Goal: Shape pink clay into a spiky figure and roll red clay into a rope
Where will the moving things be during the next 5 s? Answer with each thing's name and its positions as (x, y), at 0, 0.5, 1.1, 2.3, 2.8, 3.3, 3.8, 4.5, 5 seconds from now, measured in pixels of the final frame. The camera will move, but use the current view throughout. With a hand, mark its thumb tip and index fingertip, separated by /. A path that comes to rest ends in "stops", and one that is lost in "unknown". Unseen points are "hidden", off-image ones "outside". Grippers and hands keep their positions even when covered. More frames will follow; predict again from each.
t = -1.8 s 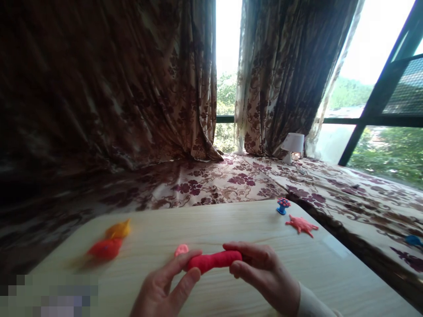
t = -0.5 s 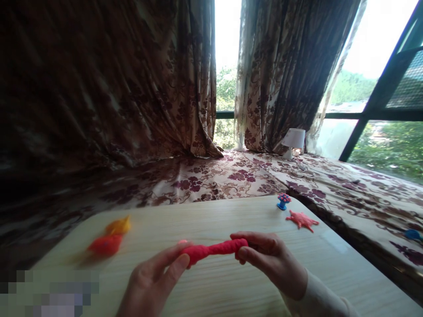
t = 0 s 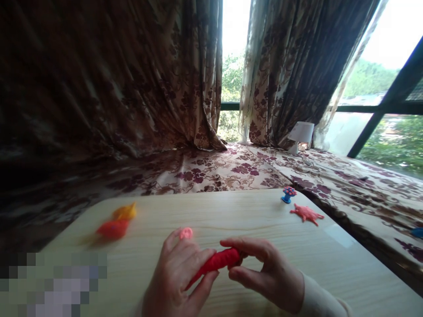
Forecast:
red clay rope: (215, 262) (236, 244) (258, 261) (262, 287) (261, 276) (220, 266) (238, 261) (236, 291) (235, 302)
left hand: (211, 266)/(219, 255) (206, 264)/(217, 252) (177, 216)/(182, 208) (186, 216)/(183, 207) (186, 217)/(183, 207) (185, 216)/(182, 207) (229, 275)/(233, 269) outside/(215, 243) outside/(212, 240)
right hand: (229, 273)/(221, 246) (251, 242)/(246, 239) (210, 286)/(207, 249) outside/(208, 283) outside/(209, 268) (216, 249)/(214, 227) (260, 262)/(252, 259) outside/(232, 258) outside/(230, 266)

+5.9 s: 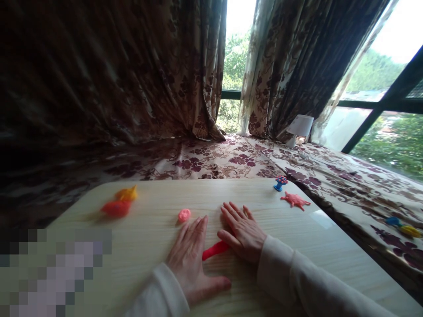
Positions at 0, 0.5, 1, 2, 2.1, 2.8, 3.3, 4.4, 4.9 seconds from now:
red clay rope: (219, 248) (227, 261) (228, 273) (226, 264) (227, 267) (231, 262) (231, 262) (231, 268) (231, 256)
blue clay mushroom with spotted cap: (281, 183) (281, 183) (281, 183) (281, 183) (281, 183) (270, 188) (285, 204) stops
left hand: (223, 283)/(206, 219) (228, 285)/(206, 220) (227, 282)/(206, 219) (218, 289)/(210, 223) (217, 288)/(211, 223) (215, 288)/(210, 222) (214, 284)/(211, 222) (173, 313)/(193, 277) (200, 299)/(205, 260)
right hand: (217, 236)/(220, 210) (226, 269)/(223, 229) (237, 316)/(228, 259) (224, 273)/(220, 234) (225, 277)/(221, 235) (268, 184)/(266, 179) (276, 201)/(277, 191) (209, 303)/(201, 253) (248, 255)/(238, 238)

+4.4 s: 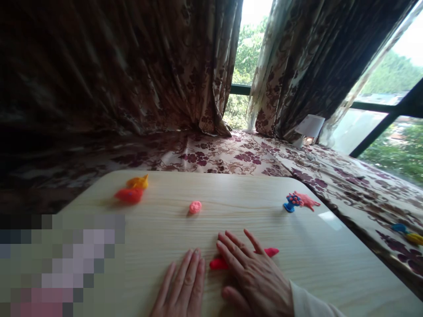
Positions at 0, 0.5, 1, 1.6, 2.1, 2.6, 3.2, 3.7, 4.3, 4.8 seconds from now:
red clay rope: (239, 259) (239, 248) (238, 188) (208, 209) (210, 220) (204, 216) (205, 209) (207, 240) (210, 256) (211, 290)
left hand: (185, 297)/(204, 264) (211, 285)/(217, 249) (239, 178)/(245, 187) (207, 184)/(236, 182) (196, 206)/(217, 188) (198, 201)/(223, 185) (196, 194)/(219, 183) (197, 227)/(205, 212) (206, 238)/(224, 224) (184, 234)/(217, 206)
right hand: (222, 289)/(213, 243) (259, 248)/(248, 231) (253, 190)/(248, 185) (223, 211)/(210, 186) (219, 227)/(216, 189) (216, 224)/(214, 187) (209, 225)/(211, 189) (236, 245)/(226, 229) (241, 240)/(237, 208) (207, 270)/(225, 214)

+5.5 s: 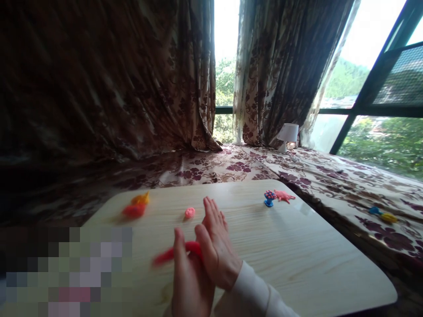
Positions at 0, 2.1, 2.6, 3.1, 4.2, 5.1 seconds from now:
red clay rope: (190, 247) (204, 273) (219, 272) (225, 274) (227, 275) (228, 276)
right hand: (196, 230)/(204, 205) (233, 274)/(228, 269) (232, 271)/(225, 266) (238, 272)/(228, 265) (243, 273)/(236, 274) (240, 274)/(238, 280)

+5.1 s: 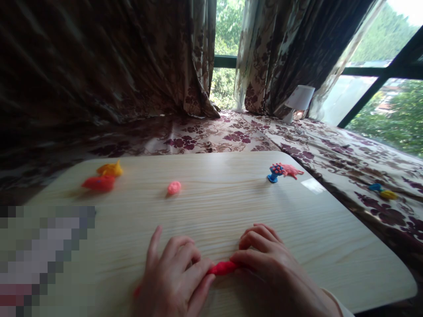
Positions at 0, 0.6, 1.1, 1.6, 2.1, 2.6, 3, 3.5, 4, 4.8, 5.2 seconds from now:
red clay rope: (219, 269) (224, 265) (223, 263) (227, 263) (201, 270) (175, 280) (176, 281) (172, 282) (170, 285) (182, 275) (186, 271)
left hand: (208, 268)/(212, 274) (218, 263)/(223, 267) (221, 266)/(227, 253) (221, 261)/(227, 262) (171, 284)/(173, 264) (154, 286)/(166, 281) (145, 294)/(159, 283) (143, 293)/(148, 289) (135, 299)/(143, 296) (171, 278)/(181, 271) (157, 281)/(170, 275)
right hand: (234, 265)/(231, 273) (249, 261)/(246, 270) (250, 260)/(246, 267) (253, 257)/(245, 260) (245, 260)/(234, 239) (184, 279)/(180, 284) (188, 277)/(184, 284) (177, 286)/(172, 287) (178, 282)/(177, 291) (189, 275)/(184, 283) (208, 264)/(200, 272)

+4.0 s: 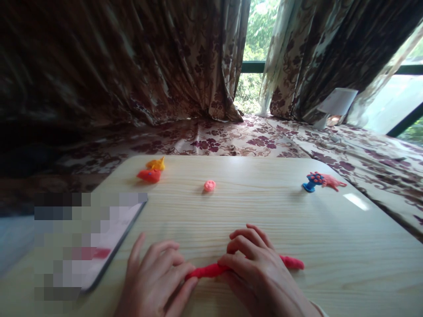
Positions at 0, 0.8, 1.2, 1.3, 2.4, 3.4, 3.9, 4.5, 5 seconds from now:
red clay rope: (215, 270) (225, 264) (228, 261) (228, 262) (248, 260) (262, 257) (265, 264) (263, 263) (250, 254)
left hand: (187, 276)/(194, 275) (216, 264)/(223, 260) (204, 265)/(215, 261) (206, 265)/(216, 253) (238, 263)/(246, 251) (258, 259)/(265, 254) (260, 259)/(268, 264) (260, 261)/(264, 265) (233, 257)/(244, 248)
right hand: (223, 269)/(222, 277) (232, 266)/(227, 271) (248, 259)/(242, 265) (254, 257)/(250, 266) (268, 261)/(263, 259) (275, 259)/(269, 261) (271, 263)/(268, 272) (275, 262)/(273, 270) (289, 255)/(280, 251)

